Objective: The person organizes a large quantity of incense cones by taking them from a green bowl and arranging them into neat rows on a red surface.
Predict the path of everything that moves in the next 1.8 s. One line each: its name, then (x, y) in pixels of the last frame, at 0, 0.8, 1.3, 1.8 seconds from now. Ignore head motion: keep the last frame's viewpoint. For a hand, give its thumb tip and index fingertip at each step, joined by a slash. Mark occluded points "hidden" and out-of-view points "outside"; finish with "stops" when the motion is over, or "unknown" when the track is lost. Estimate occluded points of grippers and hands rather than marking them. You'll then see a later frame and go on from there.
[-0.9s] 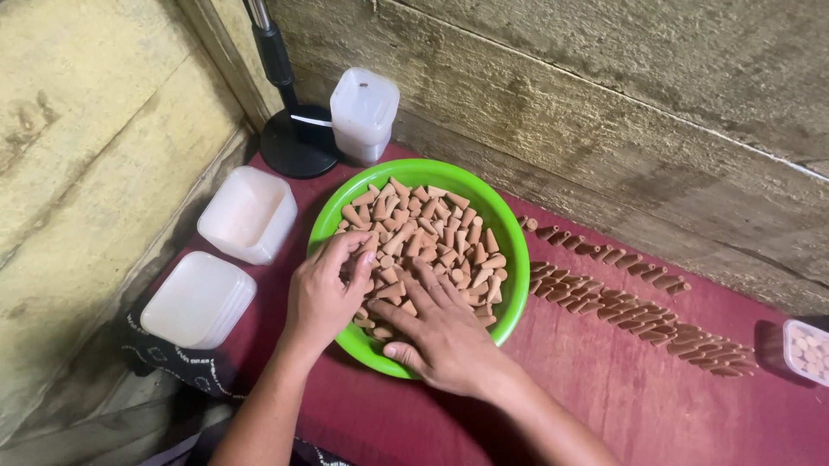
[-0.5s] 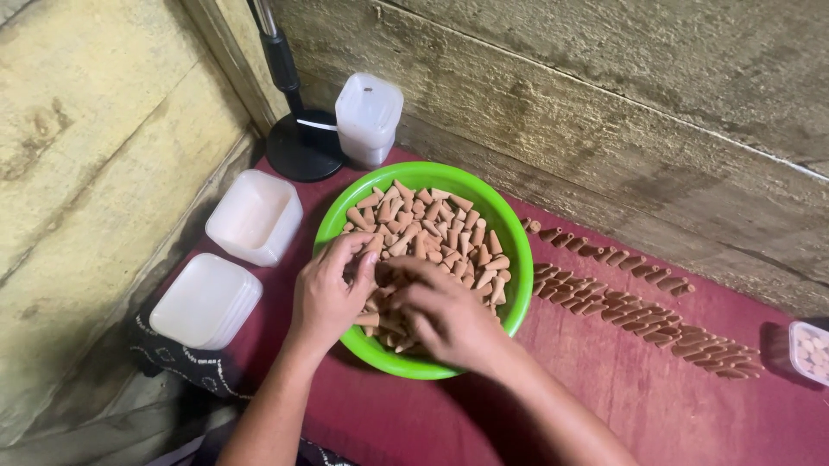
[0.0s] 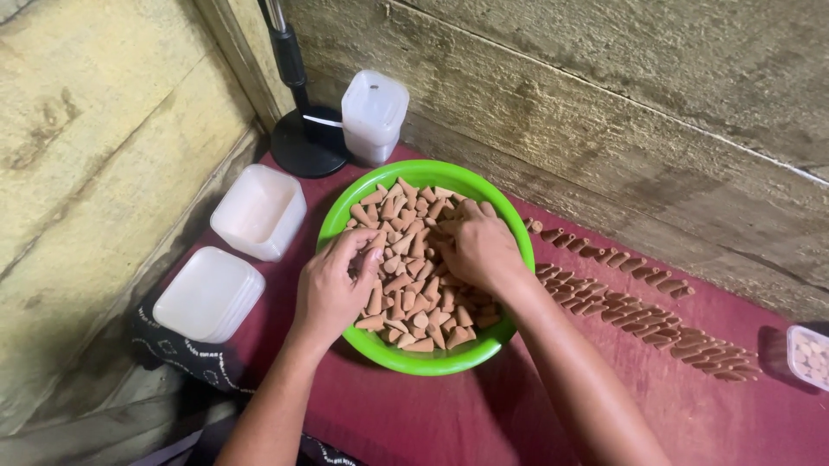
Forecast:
right hand: (445, 251)/(448, 240) (442, 252)/(449, 239) (443, 246)/(449, 235) (445, 227)/(444, 220)

